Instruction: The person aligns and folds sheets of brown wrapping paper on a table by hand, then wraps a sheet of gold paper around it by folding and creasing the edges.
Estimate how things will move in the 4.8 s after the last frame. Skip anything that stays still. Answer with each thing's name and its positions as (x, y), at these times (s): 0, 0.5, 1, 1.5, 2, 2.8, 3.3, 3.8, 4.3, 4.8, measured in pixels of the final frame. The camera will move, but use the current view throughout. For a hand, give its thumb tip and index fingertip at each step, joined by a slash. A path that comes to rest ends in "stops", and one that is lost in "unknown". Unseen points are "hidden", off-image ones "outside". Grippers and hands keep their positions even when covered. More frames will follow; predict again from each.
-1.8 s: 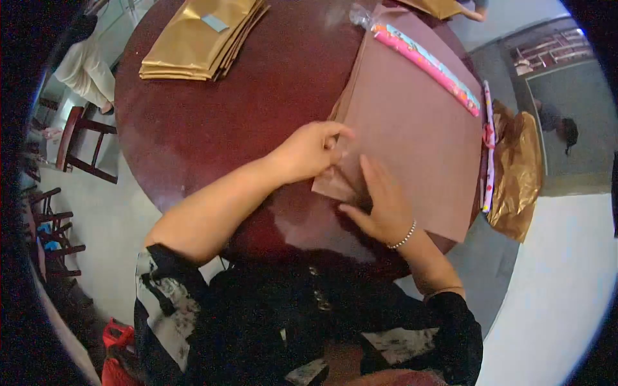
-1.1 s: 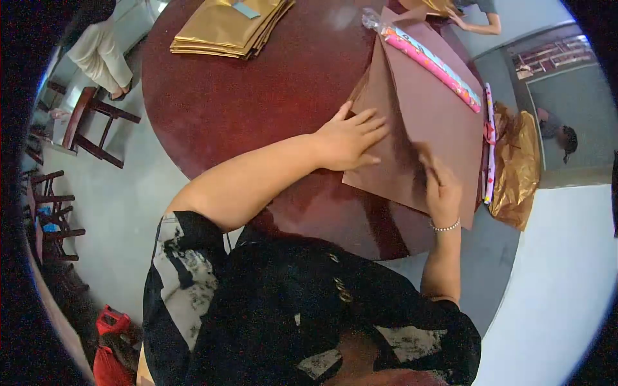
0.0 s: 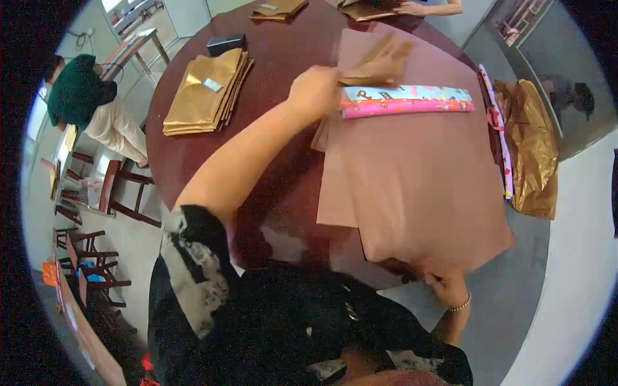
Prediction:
gold wrapping paper sheet with brown back: (417, 154) (414, 146) (407, 145) (400, 135) (390, 135) (393, 139) (392, 141) (409, 157) (436, 176) (433, 203)
left hand: (337, 96)/(333, 89) (345, 75)/(345, 69) (343, 61)/(337, 58) (335, 53)/(339, 56) (333, 55)/(335, 59) (331, 48)/(336, 52) (320, 53)/(324, 57) (372, 82)/(369, 61) (393, 107)/(395, 85) (403, 168)/(412, 143)
right hand: (427, 277)/(419, 270) (424, 275)/(417, 265) (426, 272)/(426, 270) (422, 272)/(415, 264) (421, 270)/(418, 267) (430, 273)/(426, 269) (433, 273)/(426, 269) (428, 270)/(427, 266) (404, 286)/(399, 278) (376, 293)/(378, 287)

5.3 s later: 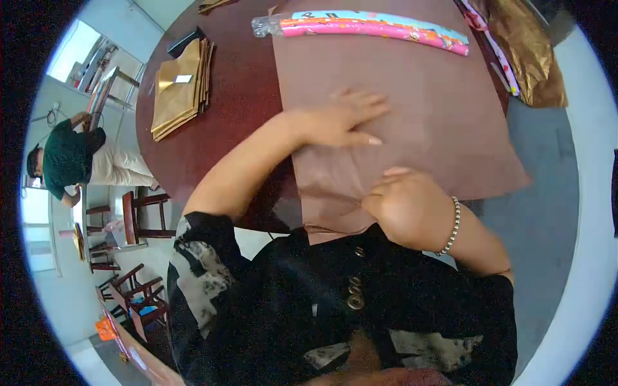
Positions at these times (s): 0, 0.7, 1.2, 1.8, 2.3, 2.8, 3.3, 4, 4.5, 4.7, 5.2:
gold wrapping paper sheet with brown back: (386, 101) (352, 29) (344, 37) (384, 46) (386, 61) (349, 94) (329, 97) (327, 93) (335, 88) (332, 95) (315, 95)
bundle of colorful wrapping paper rolls: (379, 25) hidden hidden hidden hidden hidden hidden hidden (349, 34) (367, 13) (364, 1)
left hand: (371, 143)/(384, 107) (262, 44)/(300, 57) (294, 62)/(302, 68) (295, 65)/(298, 74) (283, 90)/(285, 102) (255, 142)/(262, 148) (254, 142)/(261, 152) (257, 145)/(263, 153) (257, 145)/(260, 156) stops
right hand: (382, 216)/(380, 211) outside (311, 5)/outside (492, 67)/(494, 67) (486, 101)/(489, 91) (469, 87)/(469, 78) (374, 44)/(367, 44) (342, 48)/(337, 61) (351, 28)/(344, 20) (373, 21)/(352, 5) (296, 44)/(293, 43)

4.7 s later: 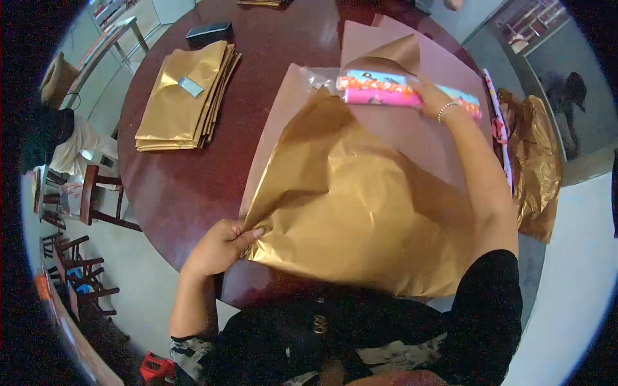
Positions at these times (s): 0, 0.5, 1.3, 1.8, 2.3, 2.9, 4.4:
gold wrapping paper sheet with brown back: (357, 207) (348, 195) (345, 180) (345, 169) (344, 168) (344, 166) (356, 174)
bundle of colorful wrapping paper rolls: (410, 94) (415, 80) stops
left hand: (261, 234)/(260, 244) (262, 233)/(257, 247) (241, 220)/(229, 203) (233, 212)/(225, 198) (234, 208)/(226, 194) (236, 206)/(227, 195) (325, 166)/(309, 125)
right hand: (417, 112)/(404, 84) (340, 125)/(334, 115) (323, 100)/(330, 96) (320, 86)/(326, 84) (320, 84)/(329, 83) (330, 80)/(332, 78) (379, 172)/(384, 139)

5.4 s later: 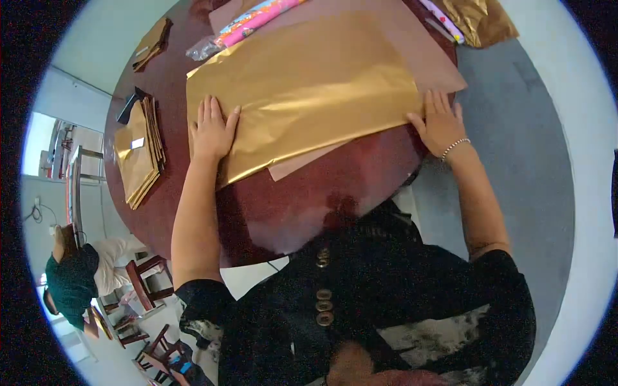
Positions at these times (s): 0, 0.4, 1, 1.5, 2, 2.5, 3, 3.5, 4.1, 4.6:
gold wrapping paper sheet with brown back: (304, 92) (271, 93) stops
left hand: (236, 111)/(210, 98) (236, 111)/(207, 97) (328, 127)/(303, 94) (216, 175)/(183, 168) unknown
right hand: (410, 114)/(426, 88) (326, 78)/(330, 50) (323, 81)/(325, 54) (324, 80)/(325, 52) (324, 81)/(327, 52) (323, 81)/(326, 52) (321, 82)/(326, 54) (317, 83)/(322, 54) (322, 82)/(326, 54) (323, 82)/(326, 55)

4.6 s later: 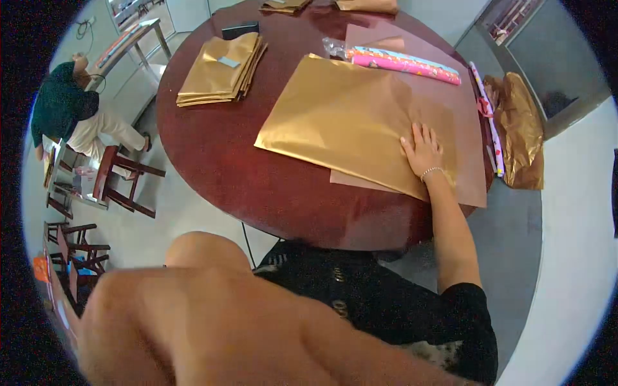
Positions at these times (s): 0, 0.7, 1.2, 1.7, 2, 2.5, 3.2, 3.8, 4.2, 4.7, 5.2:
left hand: (415, 381)/(473, 342) (527, 227)/(532, 237) (511, 304)/(512, 314) (488, 305)/(528, 298) (495, 314)/(531, 299) (486, 317)/(527, 286) (370, 161)/(362, 124) (418, 130)/(411, 108) (360, 90)/(343, 71) (332, 84)/(315, 66) (333, 87)/(318, 69)

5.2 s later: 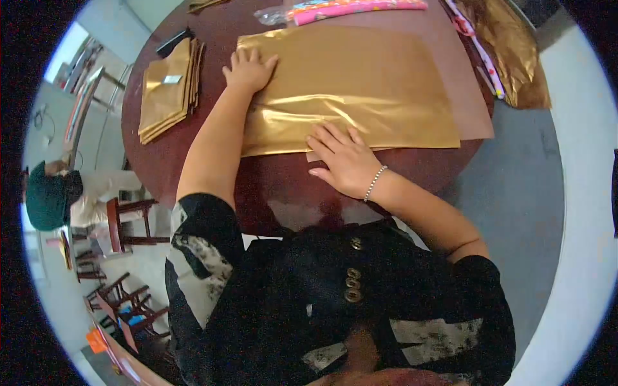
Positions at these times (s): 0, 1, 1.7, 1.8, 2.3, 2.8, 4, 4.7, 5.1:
gold wrapping paper sheet with brown back: (343, 89) (345, 92) (346, 101) (348, 99) (344, 109) (308, 124) outside (308, 109) (301, 114)
left hand: (277, 59)/(255, 46) (315, 59)/(298, 38) (330, 38)/(317, 25) (331, 37)/(317, 25) (316, 36)/(306, 46) (255, 60)/(249, 68) unknown
right hand: (316, 170)/(311, 137) (337, 167)/(334, 128) (333, 172)/(328, 129) (335, 171)/(329, 129) (372, 184)/(367, 165) (389, 163)/(379, 162) outside (402, 125)/(398, 134) (393, 129)/(393, 137)

